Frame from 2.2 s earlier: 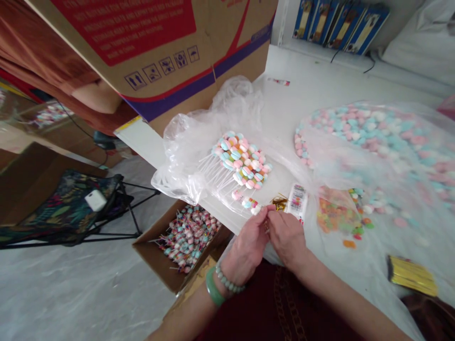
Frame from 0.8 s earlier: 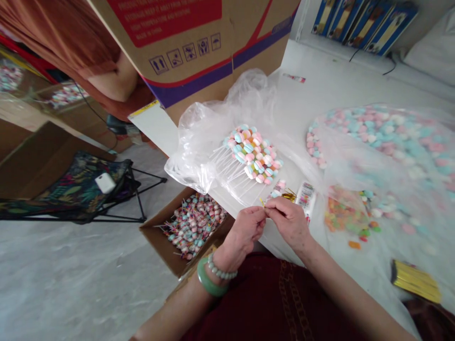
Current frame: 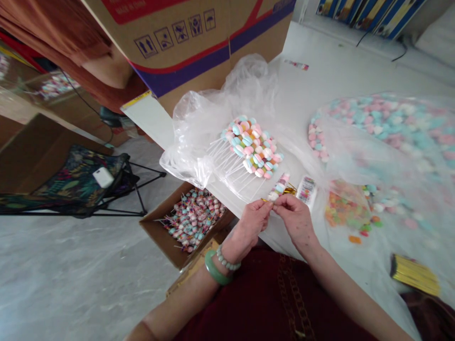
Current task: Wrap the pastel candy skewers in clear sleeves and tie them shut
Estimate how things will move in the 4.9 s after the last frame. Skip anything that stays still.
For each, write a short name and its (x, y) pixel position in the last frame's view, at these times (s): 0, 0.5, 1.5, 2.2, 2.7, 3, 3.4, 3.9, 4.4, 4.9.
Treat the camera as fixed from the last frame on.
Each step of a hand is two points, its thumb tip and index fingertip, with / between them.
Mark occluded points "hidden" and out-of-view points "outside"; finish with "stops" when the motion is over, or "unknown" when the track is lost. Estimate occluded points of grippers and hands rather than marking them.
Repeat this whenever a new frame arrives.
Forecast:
pastel candy skewer in clear sleeve: (279, 189) (290, 207) (282, 216) hidden hidden hidden hidden hidden hidden hidden
clear printed candy sleeve: (306, 191) (306, 191) (306, 191) (306, 191) (305, 199) (306, 211) (244, 197) (234, 199) (247, 187) (235, 182)
pastel marshmallow and gummy skewer: hidden hidden hidden hidden hidden hidden hidden (276, 170) (290, 191) (271, 202)
left hand: (274, 200)/(267, 211) (277, 214)/(272, 226) (254, 199)/(263, 205) unknown
right hand: (274, 205)/(274, 207) (273, 223)/(271, 205) (268, 204)/(272, 214) (282, 219)/(284, 226) (314, 208)/(315, 202) (313, 214)/(312, 211) (259, 199)/(260, 202) (278, 187)/(279, 189) (305, 220)/(303, 225) (296, 233)/(293, 239)

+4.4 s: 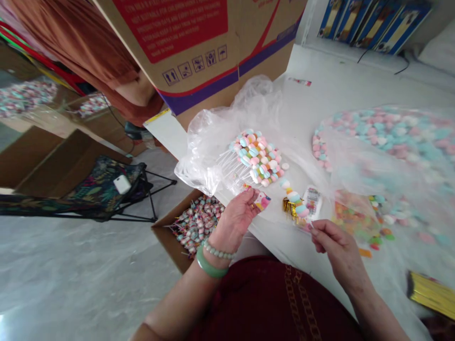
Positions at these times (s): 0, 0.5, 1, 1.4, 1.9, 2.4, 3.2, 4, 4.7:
clear printed candy sleeve: (254, 195) (242, 191) (239, 192) (251, 193) (255, 194) (248, 197) (245, 192) (250, 191) (254, 187)
pastel marshmallow and gummy skewer: (295, 201) (277, 211) (272, 213) (275, 216) (273, 214) (276, 210) (271, 210) (271, 212) (268, 208)
left hand: (253, 190)/(253, 190) (246, 185)/(247, 186) (243, 187)/(245, 188) (263, 195)/(260, 194) (264, 195)/(264, 196) (258, 196)/(262, 199) (253, 189)/(256, 195) (263, 193)/(262, 200) (267, 194)/(268, 200)
right hand: (311, 230)/(309, 235) (302, 243)/(299, 249) (298, 244)/(296, 248) (297, 244)/(296, 250) (290, 237)/(291, 245) (294, 231)/(297, 235) (291, 233)/(292, 238) (290, 233)/(289, 239) (279, 226)/(279, 230)

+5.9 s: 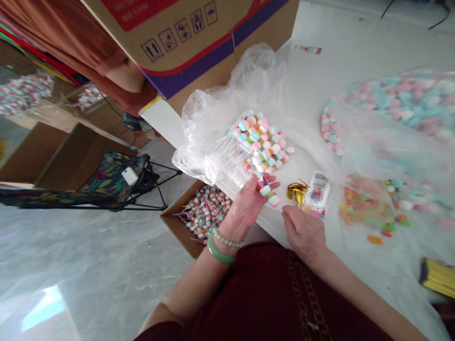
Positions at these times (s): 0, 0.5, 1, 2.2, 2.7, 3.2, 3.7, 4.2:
clear printed candy sleeve: (252, 170) (249, 177) (254, 175) (248, 177) (244, 178) (252, 177) (250, 175) (242, 169)
left hand: (254, 173)/(267, 175) (255, 177)/(263, 181) (261, 178)/(267, 181) (256, 177)/(261, 179) (256, 176)/(261, 177) (261, 176)/(266, 178) (261, 177)/(268, 181) (254, 170)/(256, 167)
right hand: (287, 214)/(282, 217) (289, 211)/(289, 210) (285, 214)/(281, 214) (288, 213)/(290, 217) (279, 216)/(282, 222) (282, 215)/(281, 220) (279, 210)/(279, 215) (276, 211)/(277, 219)

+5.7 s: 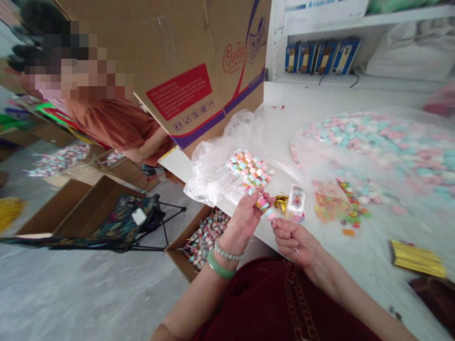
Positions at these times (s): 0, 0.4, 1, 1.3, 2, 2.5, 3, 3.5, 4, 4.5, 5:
clear printed candy sleeve: (253, 194) (255, 192) (260, 175) (258, 177) (267, 181) (270, 182) (260, 178) (265, 182) (261, 179) (259, 182) (260, 183)
pastel marshmallow and gummy skewer: (267, 208) (266, 208) (272, 192) (269, 196) (277, 192) (277, 193) (271, 193) (271, 198) (272, 193) stops
left hand: (258, 189)/(262, 191) (261, 188)/(266, 190) (262, 175)/(271, 178) (262, 170)/(265, 173) (267, 173)/(271, 178) (272, 179)/(278, 183) (263, 176)/(265, 174) (271, 177)/(270, 179) (265, 176)/(268, 177) (261, 175)/(262, 174) (263, 175)/(266, 177)
right hand: (276, 225)/(275, 228) (278, 222)/(274, 228) (281, 205)/(283, 213) (281, 210)/(280, 217) (285, 204)/(284, 208) (280, 202)/(281, 208) (278, 206)/(274, 212) (280, 208)/(277, 215) (280, 205)/(278, 206) (278, 207)/(279, 209) (280, 205)/(281, 209)

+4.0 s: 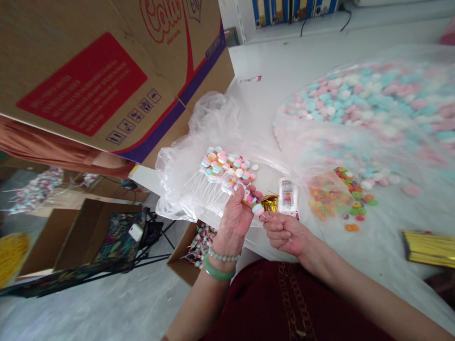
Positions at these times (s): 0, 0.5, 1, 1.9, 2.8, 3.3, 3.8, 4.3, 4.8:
clear printed candy sleeve: (238, 189) (237, 191) (239, 193) (234, 184) (228, 186) (232, 183) (232, 183) (232, 184) (218, 184)
left hand: (242, 184)/(247, 183) (238, 182)/(240, 181) (241, 183)/(245, 183) (243, 186)/(242, 184) (232, 183)/(237, 183) (239, 187)/(246, 192) (238, 189)/(243, 200) (240, 194)/(237, 206) (222, 181)/(240, 180)

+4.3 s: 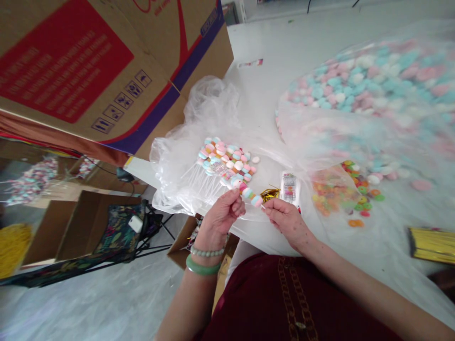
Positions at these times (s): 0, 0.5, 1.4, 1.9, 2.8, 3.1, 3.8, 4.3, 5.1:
clear printed candy sleeve: (230, 178) (216, 177) (226, 179) (248, 199) (261, 199) (260, 199) (263, 198) (264, 199) (242, 192)
pastel marshmallow and gummy skewer: (250, 195) (245, 198) (248, 201) (262, 229) (274, 232) (272, 232) (273, 231) (273, 229) (258, 209)
left hand: (240, 188)/(236, 200) (220, 174)/(240, 174) (232, 179)/(247, 181) (254, 202)/(266, 208) (271, 208)/(283, 214) (270, 209)/(283, 218) (271, 207)/(278, 220) (276, 210)/(278, 218) (251, 195)/(258, 199)
right hand: (264, 210)/(264, 214) (267, 213)/(265, 219) (265, 218)/(265, 225) (270, 223)/(261, 221) (280, 221)/(271, 222) (278, 222)/(273, 222) (280, 222)/(276, 224) (276, 226)/(273, 226) (279, 229)/(273, 237)

